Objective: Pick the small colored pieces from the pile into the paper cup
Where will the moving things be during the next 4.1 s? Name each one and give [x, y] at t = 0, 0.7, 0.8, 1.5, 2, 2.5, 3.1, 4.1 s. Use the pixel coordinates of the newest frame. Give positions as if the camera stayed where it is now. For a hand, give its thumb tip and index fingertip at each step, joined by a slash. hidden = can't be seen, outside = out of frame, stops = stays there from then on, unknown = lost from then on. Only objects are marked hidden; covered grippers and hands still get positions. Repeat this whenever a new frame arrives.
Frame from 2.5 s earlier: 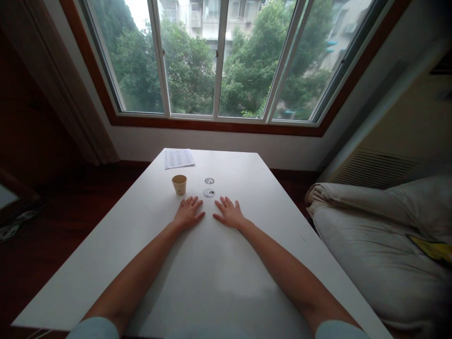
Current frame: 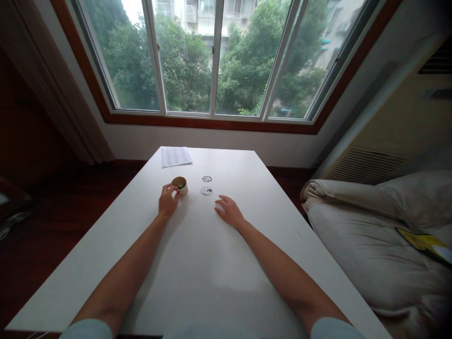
brown paper cup: [179, 186] [212, 199] [212, 199] [212, 202] [210, 204] [211, 204] [208, 205] [216, 203]
pile of small colored pieces: [181, 187] hidden hidden hidden hidden hidden hidden [206, 214]
left hand: [179, 192]/[179, 190] [203, 205]/[207, 201] [201, 205]/[205, 200] [199, 212]/[204, 198] [203, 215]/[205, 201] [204, 215]/[205, 202] [204, 217]/[206, 205] [201, 214]/[209, 204]
right hand: [217, 208]/[216, 202] [215, 209]/[217, 195] [215, 209]/[216, 196] [218, 206]/[217, 198] [217, 206]/[218, 197] [218, 204]/[218, 197] [215, 206]/[216, 198] [225, 197]/[225, 197]

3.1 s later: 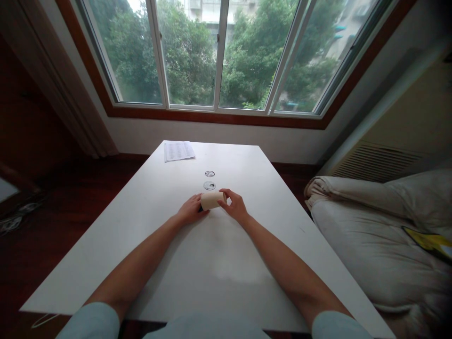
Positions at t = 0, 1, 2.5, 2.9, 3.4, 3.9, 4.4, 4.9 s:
brown paper cup: [212, 200] [219, 198] [211, 193] [214, 194] [222, 180] [215, 187] stops
left hand: [207, 211]/[210, 199] [204, 208]/[212, 199] [201, 196]/[204, 187] [206, 201]/[209, 195] [215, 214]/[218, 199] [217, 223]/[224, 211] [215, 223]/[220, 206] [212, 214]/[216, 202]
right hand: [219, 201]/[220, 193] [229, 192]/[229, 192] [215, 205]/[218, 191] [214, 205]/[218, 192] [217, 190]/[221, 184] [215, 197]/[218, 191] [219, 194]/[216, 190] [216, 206]/[215, 200]

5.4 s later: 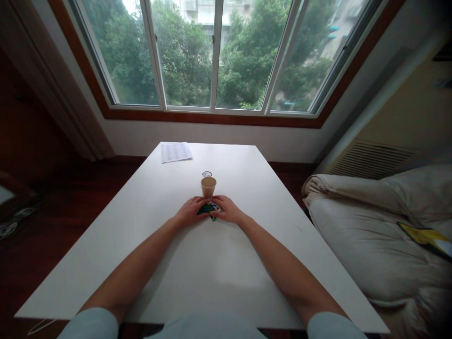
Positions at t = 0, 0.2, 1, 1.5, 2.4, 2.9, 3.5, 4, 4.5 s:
left hand: [208, 215]/[212, 202] [208, 213]/[210, 202] [205, 208]/[207, 200] [205, 218]/[208, 202] [197, 203]/[197, 192] [199, 214]/[198, 200] [200, 213]/[200, 199] [189, 212]/[191, 199] [195, 212]/[198, 197]
right hand: [211, 214]/[209, 201] [210, 216]/[208, 201] [210, 216]/[208, 202] [213, 211]/[211, 204] [216, 214]/[220, 203] [207, 215]/[214, 203] [217, 208]/[217, 197] [224, 209]/[222, 196] [217, 212]/[217, 195]

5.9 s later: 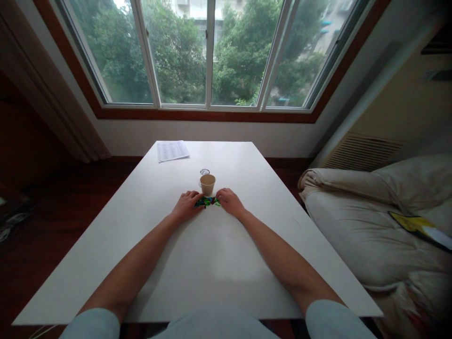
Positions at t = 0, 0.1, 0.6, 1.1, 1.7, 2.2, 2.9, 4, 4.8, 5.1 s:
left hand: [202, 207]/[205, 196] [201, 206]/[205, 196] [197, 200]/[200, 197] [195, 200]/[199, 199] [194, 200]/[199, 198] [197, 202]/[201, 197] [194, 202]/[199, 197] stops
right hand: [221, 199]/[216, 198] [222, 200]/[217, 199] [219, 200]/[216, 199] [219, 201]/[217, 200] [218, 189]/[219, 189] [215, 179]/[212, 176] [221, 181]/[216, 177] [219, 203]/[217, 201] [219, 197]/[218, 197] [216, 194]/[218, 187]

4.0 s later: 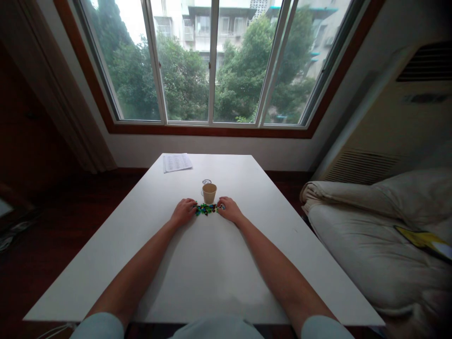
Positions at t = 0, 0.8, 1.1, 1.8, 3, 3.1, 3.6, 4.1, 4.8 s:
brown paper cup: [209, 193] [209, 193] [209, 193] [211, 190] [218, 186] stops
left hand: [196, 207]/[198, 204] [195, 208]/[198, 202] [196, 206]/[198, 202] [199, 199]/[200, 191] [198, 202]/[202, 199] [198, 202]/[202, 199] [202, 207]/[205, 201] [204, 210]/[208, 203] [204, 208]/[209, 203]
right hand: [220, 208]/[218, 206] [220, 203]/[218, 202] [217, 199]/[219, 193] [206, 195]/[213, 189] [227, 197]/[225, 198] [224, 199]/[221, 200] [219, 205]/[216, 204] [217, 205]/[217, 204] [223, 183]/[222, 183]

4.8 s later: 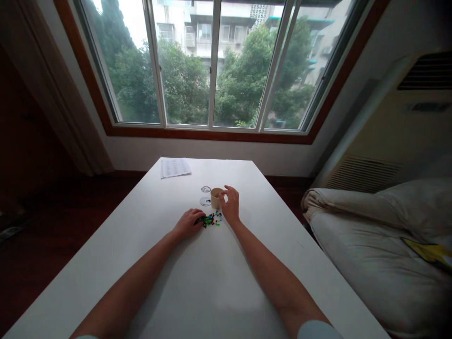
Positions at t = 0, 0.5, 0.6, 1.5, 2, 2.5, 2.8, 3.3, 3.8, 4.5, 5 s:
left hand: [201, 223]/[206, 217] [201, 223]/[206, 218] [201, 223]/[206, 217] [201, 223]/[206, 216] [200, 222]/[205, 214] [199, 220]/[203, 212] [196, 217]/[199, 214] [194, 216]/[197, 214] [203, 222]/[205, 221] [203, 224]/[209, 224] [203, 219]/[210, 216]
right hand: [222, 195]/[221, 195] [220, 196]/[219, 197] [220, 197]/[219, 198] [220, 197]/[220, 197] [221, 196]/[219, 195] [219, 203]/[220, 195] [221, 203]/[225, 194] [224, 209]/[222, 208] [222, 207]/[220, 207] [219, 208]/[217, 209] [214, 213]/[210, 209]

